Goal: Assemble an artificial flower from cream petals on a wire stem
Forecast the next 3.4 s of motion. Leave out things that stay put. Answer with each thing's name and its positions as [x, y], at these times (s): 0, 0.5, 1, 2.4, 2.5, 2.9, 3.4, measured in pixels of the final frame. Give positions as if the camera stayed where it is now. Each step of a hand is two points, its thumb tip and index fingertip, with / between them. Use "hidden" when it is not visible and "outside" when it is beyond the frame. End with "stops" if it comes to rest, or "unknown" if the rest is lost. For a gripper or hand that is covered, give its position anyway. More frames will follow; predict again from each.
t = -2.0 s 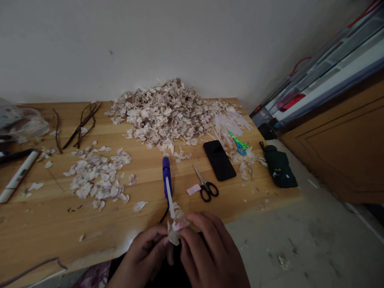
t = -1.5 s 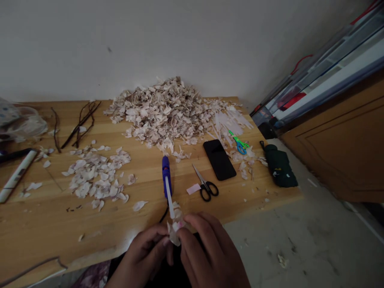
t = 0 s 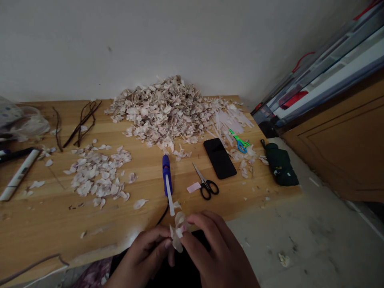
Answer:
cream artificial flower with pink center: [179, 231] [181, 231] [181, 229] [180, 226] [179, 226] [175, 225] [174, 232]
left hand: [172, 238]/[177, 251] [175, 237]/[176, 252] [176, 236]/[178, 250] [173, 232]/[178, 247] [173, 232]/[176, 251] [167, 230]/[171, 248] [163, 239]/[173, 244]
right hand: [192, 233]/[181, 231] [195, 235]/[183, 232] [195, 234]/[184, 229] [194, 236]/[182, 230] [195, 235]/[183, 231] [197, 237]/[188, 231] [185, 246]/[172, 248]

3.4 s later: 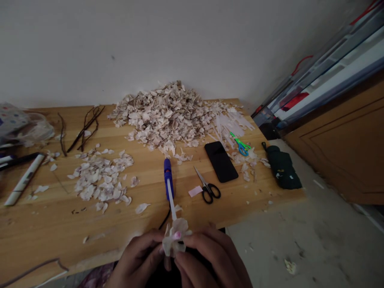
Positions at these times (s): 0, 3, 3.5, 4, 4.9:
cream artificial flower with pink center: [176, 237] [177, 267] [159, 245] [168, 236] [168, 239]
left hand: [166, 244]/[175, 250] [169, 264]/[176, 284] [153, 248]/[154, 262] [160, 241]/[163, 254] [160, 242]/[163, 255]
right hand: [188, 252]/[174, 254] [150, 281]/[158, 275] unknown

